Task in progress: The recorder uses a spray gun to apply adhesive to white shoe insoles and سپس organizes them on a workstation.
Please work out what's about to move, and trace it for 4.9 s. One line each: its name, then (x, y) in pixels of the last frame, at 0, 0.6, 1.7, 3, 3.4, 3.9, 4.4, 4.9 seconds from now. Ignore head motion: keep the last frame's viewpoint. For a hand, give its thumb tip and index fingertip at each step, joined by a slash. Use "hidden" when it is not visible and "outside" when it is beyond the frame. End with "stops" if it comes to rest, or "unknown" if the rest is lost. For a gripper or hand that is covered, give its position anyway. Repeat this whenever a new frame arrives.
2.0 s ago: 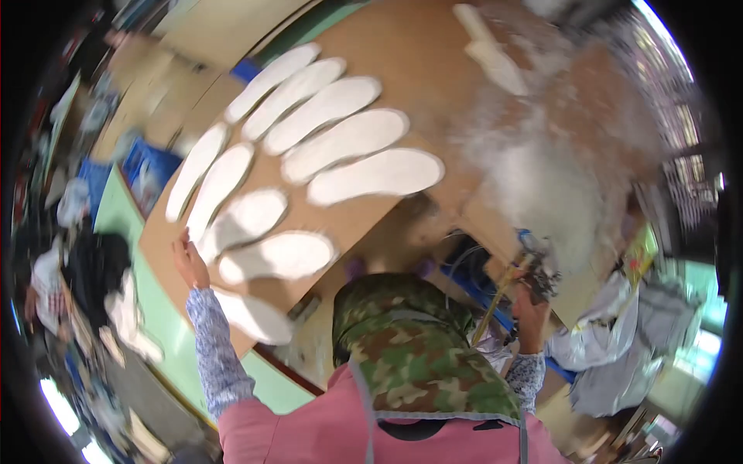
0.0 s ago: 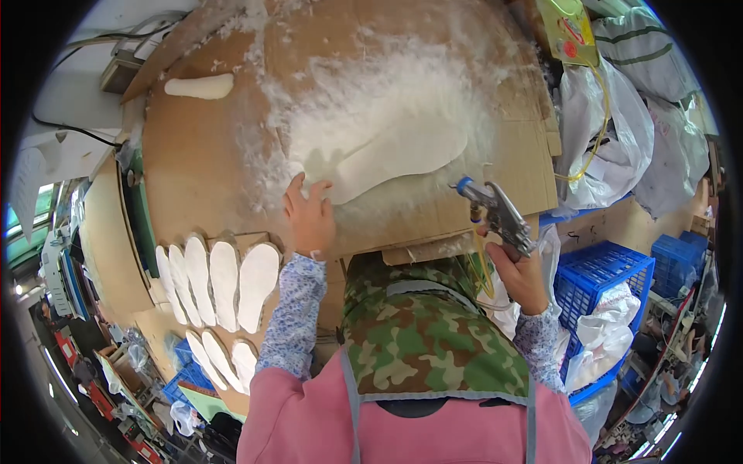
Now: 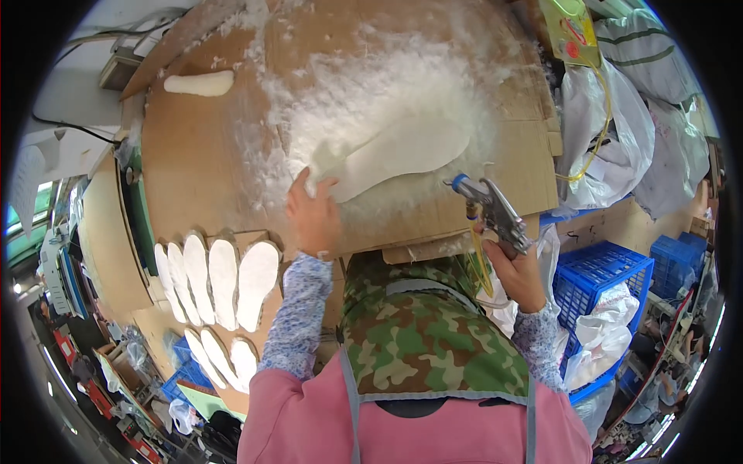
metal spray gun: (493, 211) (467, 189) (472, 201) (424, 209) (470, 190) (461, 206) (463, 188) (523, 150)
white shoe insole: (397, 152) (392, 152) (392, 152) (381, 156) (384, 154) (386, 154) (374, 156) (246, 291)
left hand: (333, 198)/(338, 178) (389, 197)/(405, 168) (386, 204)/(401, 173) (351, 225)/(352, 193) (347, 223)/(349, 194) (341, 219)/(347, 195) (329, 184)/(318, 167) (244, 267)/(237, 241)
right hand: (489, 243)/(485, 225) (465, 217)/(470, 201) (466, 229)/(472, 216) (427, 237)/(430, 220) (462, 220)/(469, 207) (460, 234)/(465, 220) (460, 224)/(460, 203) (517, 184)/(510, 168)

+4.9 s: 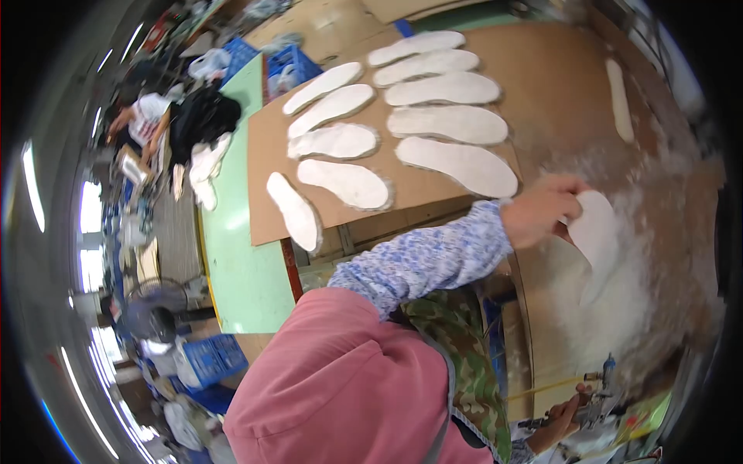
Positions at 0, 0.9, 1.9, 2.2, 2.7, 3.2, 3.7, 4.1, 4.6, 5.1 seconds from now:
metal spray gun: (597, 397) (548, 271) (576, 341) (562, 362) (568, 362) (566, 402) (562, 390) (579, 351) (582, 354) (575, 349)
white shoe insole: (596, 241) (261, 128) (280, 121) stops
white shoe insole: (619, 100) (619, 100) (619, 100) (596, 77) (618, 119) (682, 250) (591, 275) (593, 273) (590, 268) (589, 266)
left hand: (578, 213)/(592, 204) (253, 163)/(253, 159) (562, 94)/(570, 91) (605, 121)/(613, 117) (633, 76)/(646, 87) (699, 196)/(706, 211) (554, 213)/(568, 218) (569, 284)/(583, 294) (562, 283)/(581, 299) (560, 280)/(580, 293)
right hand: (576, 398)/(582, 390) (521, 286)/(537, 296) (550, 343)/(566, 339) (540, 354)/(554, 355) (546, 358)/(556, 357) (547, 396)/(556, 392) (544, 389)/(556, 386) (561, 352)/(574, 347) (566, 354)/(570, 355) (560, 349)/(564, 351)

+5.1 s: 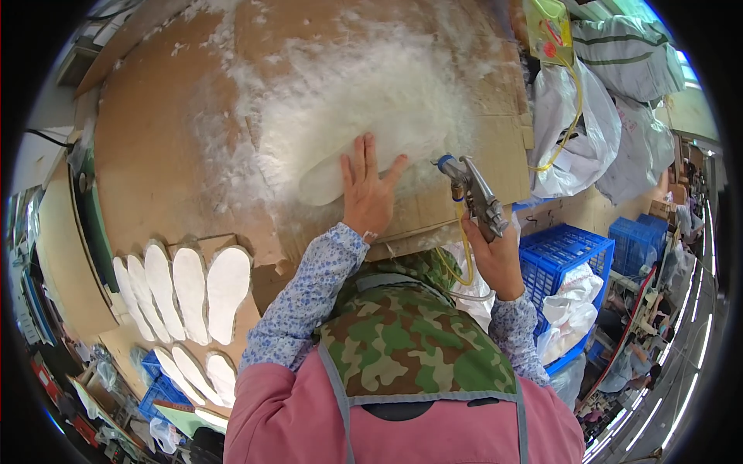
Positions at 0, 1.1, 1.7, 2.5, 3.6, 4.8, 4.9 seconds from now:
metal spray gun: (475, 195) (380, 229) (388, 230) (476, 194) (475, 214) (511, 113) (514, 114)
white shoe insole: (367, 155) (358, 156) (364, 155) (369, 151) (373, 150) (359, 141) (366, 142)
left hand: (381, 184)/(402, 156) (330, 228)/(324, 194) (328, 232)/(323, 197) (322, 231)/(322, 198) (388, 196)/(397, 166) (292, 191)/(286, 179) (304, 186)/(297, 171)
right hand: (468, 222)/(472, 213) (389, 255)/(390, 236) (398, 255)/(399, 237) (468, 227)/(472, 213) (470, 243)/(475, 224) (512, 144)/(518, 144) (517, 145)/(528, 137)

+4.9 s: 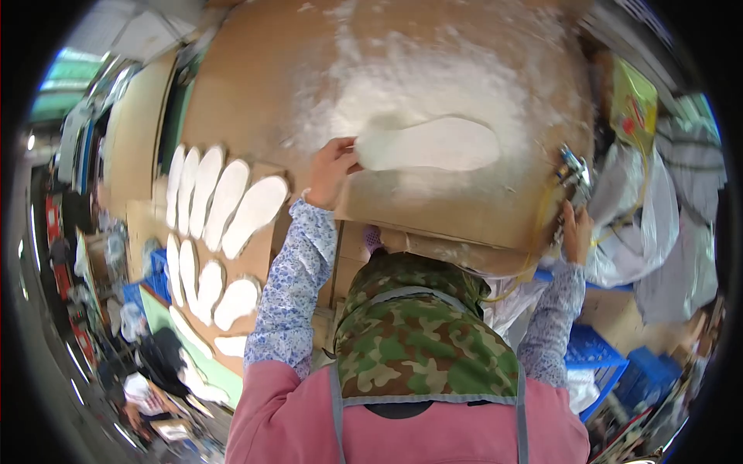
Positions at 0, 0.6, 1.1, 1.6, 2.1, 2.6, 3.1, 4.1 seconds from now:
white shoe insole: (190, 332) (190, 332) (190, 332) (190, 332) (190, 332) (205, 351) (238, 417) outside
white shoe insole: (427, 144) (248, 258) (199, 366) (252, 361) (254, 364) (270, 379) (327, 424) outside
cardboard tray with rows of insoles: (221, 253) (221, 253) (221, 253) (221, 253) (238, 270) (236, 284) (252, 332) (224, 401)
left hand: (356, 152)/(357, 140) (194, 340)/(188, 314) (196, 407)/(193, 395) (279, 393)/(280, 388) (294, 402)/(297, 396) (283, 377)/(279, 375) (346, 417)/(334, 418) (415, 400)/(397, 404)
right hand: (566, 205)/(581, 205) (366, 181)/(346, 201) (223, 312)/(236, 328) (275, 290)/(278, 289) (278, 258)/(269, 253) (284, 238)/(275, 230) (295, 255)/(277, 254) (228, 356)/(210, 359)

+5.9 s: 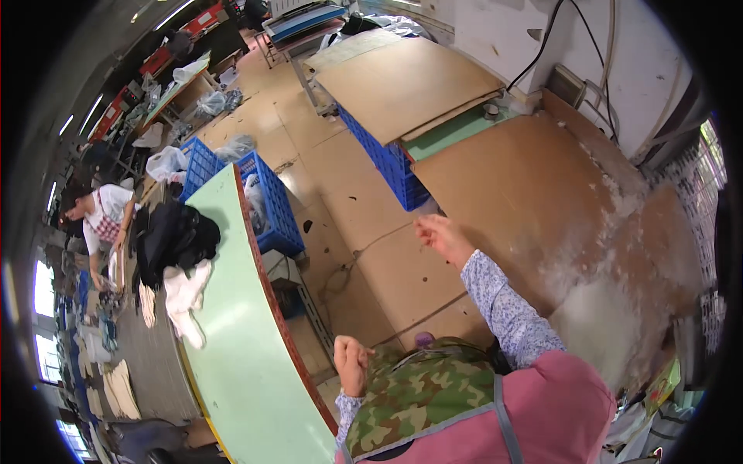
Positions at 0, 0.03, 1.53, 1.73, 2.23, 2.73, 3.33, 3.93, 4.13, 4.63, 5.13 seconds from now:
smooth tan board: (406, 84) (406, 84) (422, 55) (417, 82) (408, 99) stops
large stained cardboard sheet: (447, 117) (447, 117) (434, 134) (433, 168) (439, 219) (437, 267) (509, 264) (404, 321) (396, 344) (372, 290) (320, 213)
left hand: (351, 344)/(354, 349) (354, 327)/(356, 333) (356, 80)/(361, 79) (371, 108)/(371, 108) (346, 193)/(338, 195) (370, 346)/(375, 344) (394, 350)/(407, 336) (341, 410)/(339, 401) (344, 419)/(336, 410) (230, 418)/(237, 376) (205, 331)/(195, 325)
right hand: (420, 224)/(417, 227) (425, 206)/(420, 209) (458, 224)/(452, 209) (481, 271)/(468, 253) (501, 300)/(487, 286) (545, 305)/(527, 288) (707, 314)/(706, 297) (580, 287)/(572, 278) (559, 296)/(551, 286) (582, 219)/(574, 202) (557, 123)/(548, 118)

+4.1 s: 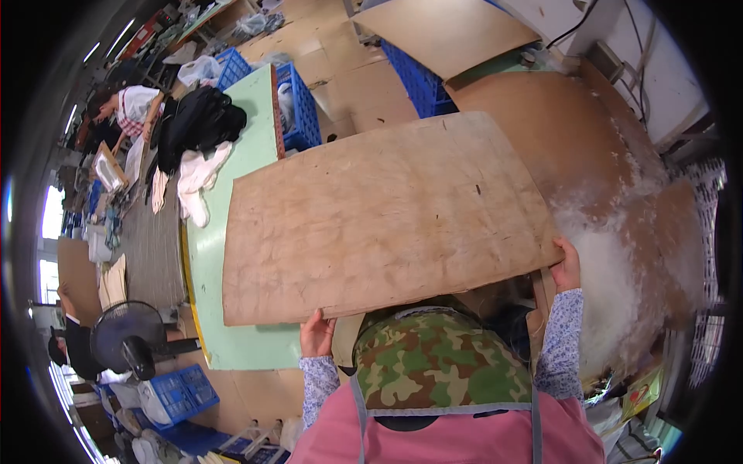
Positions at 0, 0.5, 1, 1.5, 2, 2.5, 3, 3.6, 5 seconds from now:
large stained cardboard sheet: (385, 218) (372, 156) (338, 90) (356, 79) (380, 182) (373, 176) (385, 171) (381, 176) (306, 109)
left hand: (316, 313)/(311, 303) (196, 253)/(219, 219) (201, 204)/(192, 201) (177, 176)/(177, 167) (282, 237)/(291, 247) (324, 257)/(330, 251) (328, 252)/(334, 245) (313, 264)/(318, 256) (262, 244)/(271, 233)
right hand: (558, 239)/(551, 228) (588, 141)/(583, 129) (573, 54)/(566, 53) (563, 96)/(550, 93) (515, 132)/(518, 134) (510, 134)/(520, 129) (442, 257)/(440, 255) (460, 243)/(456, 235) (505, 157)/(494, 139)

